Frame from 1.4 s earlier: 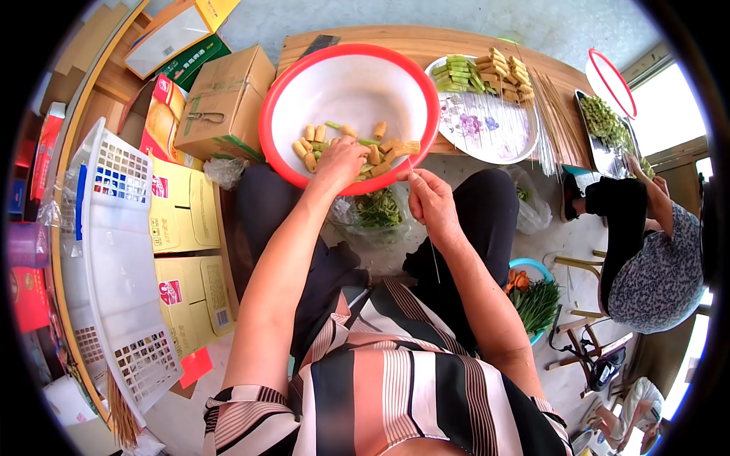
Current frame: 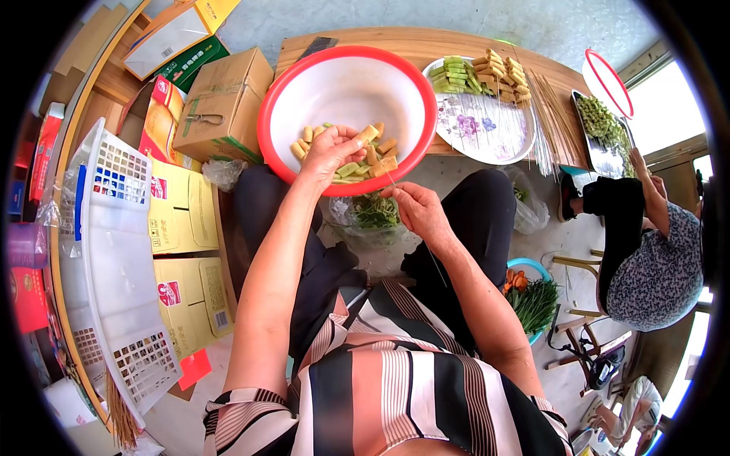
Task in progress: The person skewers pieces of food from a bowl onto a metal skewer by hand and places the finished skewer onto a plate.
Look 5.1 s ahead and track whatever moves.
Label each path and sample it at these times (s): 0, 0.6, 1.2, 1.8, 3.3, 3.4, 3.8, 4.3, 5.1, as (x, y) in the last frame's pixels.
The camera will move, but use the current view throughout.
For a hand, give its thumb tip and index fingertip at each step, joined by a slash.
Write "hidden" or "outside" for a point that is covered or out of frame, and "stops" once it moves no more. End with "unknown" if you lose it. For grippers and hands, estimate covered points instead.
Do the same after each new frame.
tan food roll piece: hidden (384, 166) (389, 162) (403, 167) (392, 180) (392, 180) (393, 180) (393, 180) (388, 167)
tan food roll piece: (366, 135) (373, 141) (384, 149) (398, 154) (387, 168) (386, 168) (386, 168) (387, 167) (383, 155)
left hand: (359, 140)/(357, 135) (366, 151)/(364, 140) (376, 157)/(377, 148) (350, 161)/(351, 156) (356, 138)/(357, 131) (356, 139)/(357, 131) (357, 140)/(357, 131) (363, 145)/(362, 133) (369, 147)/(368, 131)

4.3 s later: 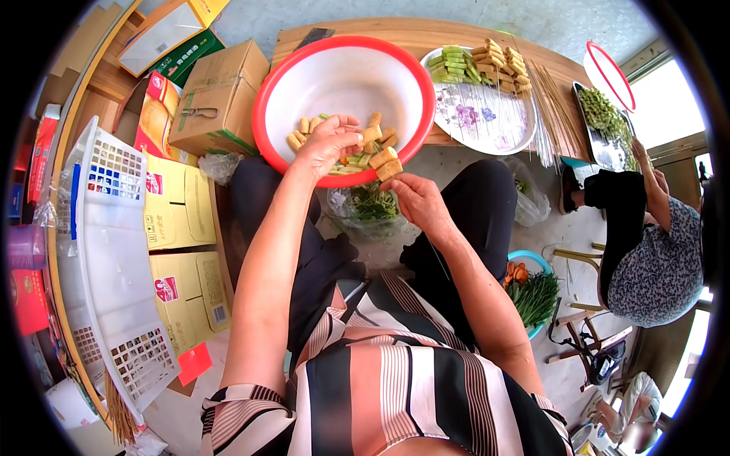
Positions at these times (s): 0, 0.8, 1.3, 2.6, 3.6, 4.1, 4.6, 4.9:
thin metal skewer: (412, 212) (410, 204) (420, 197) (417, 199) (414, 202) stops
tan food roll piece: (390, 170) (384, 157) (405, 154) (403, 157) (394, 165) stops
tan food roll piece: (383, 157) (380, 145) (400, 141) (396, 144) (387, 153) stops
tan food roll piece: (370, 135) (373, 133) (395, 131) (390, 134) (380, 143) stops
tan food roll piece: hidden hidden hidden (371, 141) (363, 117) stops
left hand: (359, 135)/(358, 123) (365, 137)/(364, 120) (349, 134)/(351, 129) (356, 158)/(364, 149) (357, 119)/(363, 118) stops
right hand: (394, 184)/(385, 192) (395, 178)/(386, 183) (409, 167)/(396, 173) (407, 169)/(394, 175) (400, 179)/(391, 186) unknown

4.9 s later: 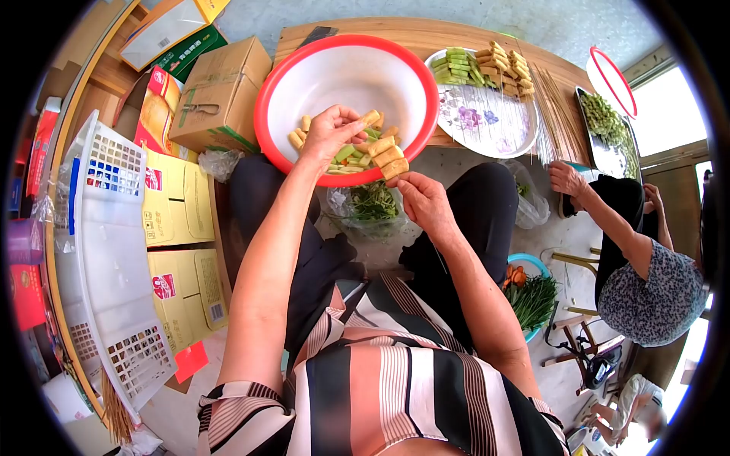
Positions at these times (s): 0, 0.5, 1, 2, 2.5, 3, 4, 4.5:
thin metal skewer: (414, 205) (414, 200) (407, 180) (523, 85) hidden hidden hidden hidden
thin metal skewer: hidden hidden hidden hidden (542, 126) (528, 172) (546, 211) (377, 197)
tan food roll piece: (396, 169) (396, 163) (383, 141) (521, 71) (522, 73) (522, 73) (522, 73) hidden
tan food roll piece: (388, 157) (388, 150) (376, 128) (517, 62) (519, 65) (519, 65) (519, 65) hidden
tan food roll piece: (381, 146) (383, 139) (368, 117) (514, 55) (516, 58) (516, 58) (516, 58) hidden
tan food roll piece: (370, 119) (380, 129) (364, 108) (510, 47) (512, 51) (512, 51) (512, 51) hidden
left hand: (361, 123)/(360, 119) (370, 130)/(369, 126) (353, 111)/(349, 103) (371, 107)/(373, 106) (374, 116)/(376, 114) (377, 125)/(378, 124) (367, 112)/(373, 111) (327, 104)/(339, 104)
right hand: (401, 183)/(391, 190) (400, 178)/(390, 184) (407, 179)/(401, 175) (515, 77)/(511, 78) (544, 121)/(541, 119) (535, 179)/(532, 180) (538, 250)/(533, 246) (413, 233)/(407, 239)

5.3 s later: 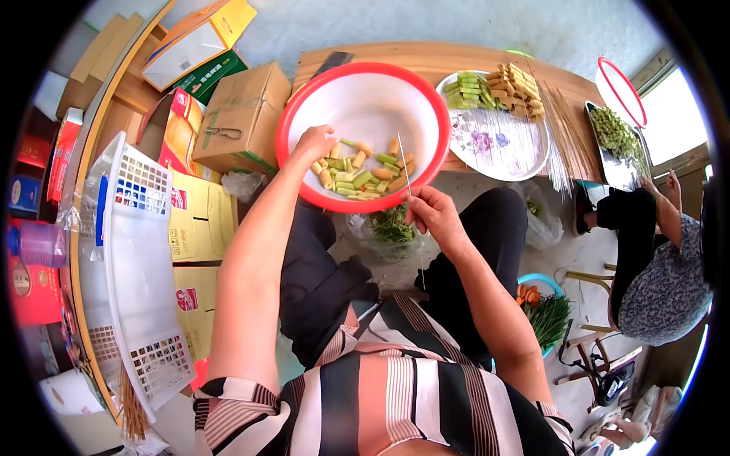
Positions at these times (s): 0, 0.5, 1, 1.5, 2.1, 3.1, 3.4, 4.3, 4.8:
thin metal skewer: (411, 199) (418, 200) (422, 226) (417, 227) (419, 227) (418, 226) (417, 223) (427, 235) (421, 234)
tan food roll piece: hidden (376, 147) (365, 143) (368, 148) (370, 148) (372, 148) (381, 158) (405, 179) (398, 187)
left hand: (336, 140)/(329, 131) (370, 161)/(368, 158) (359, 141)/(366, 139) (360, 146)/(369, 147) (362, 146)/(370, 146) (363, 150)/(370, 146) (372, 157)/(378, 154) (347, 184)/(346, 179) (362, 148)/(368, 151)

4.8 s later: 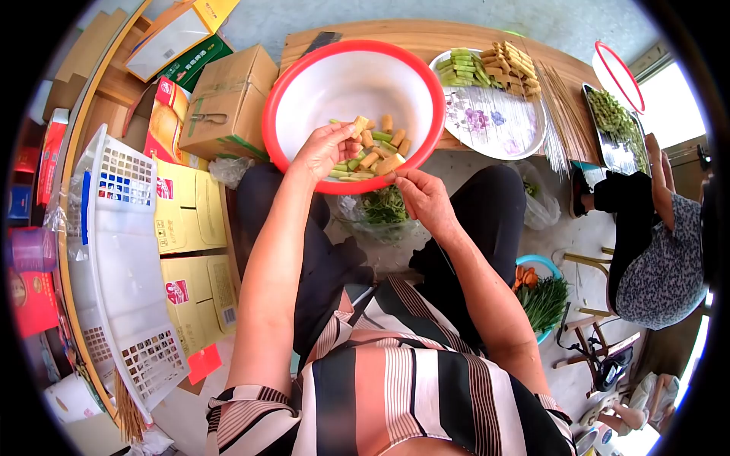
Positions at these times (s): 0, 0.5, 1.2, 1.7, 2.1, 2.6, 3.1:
thin metal skewer: (415, 213) (415, 213) (414, 214) (411, 206) (419, 207) (429, 208) (418, 212)
tan food roll piece: (390, 164) (390, 165) (389, 166) (388, 154) (396, 153) (407, 152) (393, 164)
tan food roll piece: (358, 125) (360, 127) (366, 133) (384, 142) (392, 141) (402, 141) (387, 154)
left hand: (351, 126)/(358, 129) (351, 126)/(357, 131) (359, 133)/(365, 131) (377, 141)/(383, 144) (375, 163)/(377, 154) (368, 154)/(365, 146) (354, 123)/(360, 125)

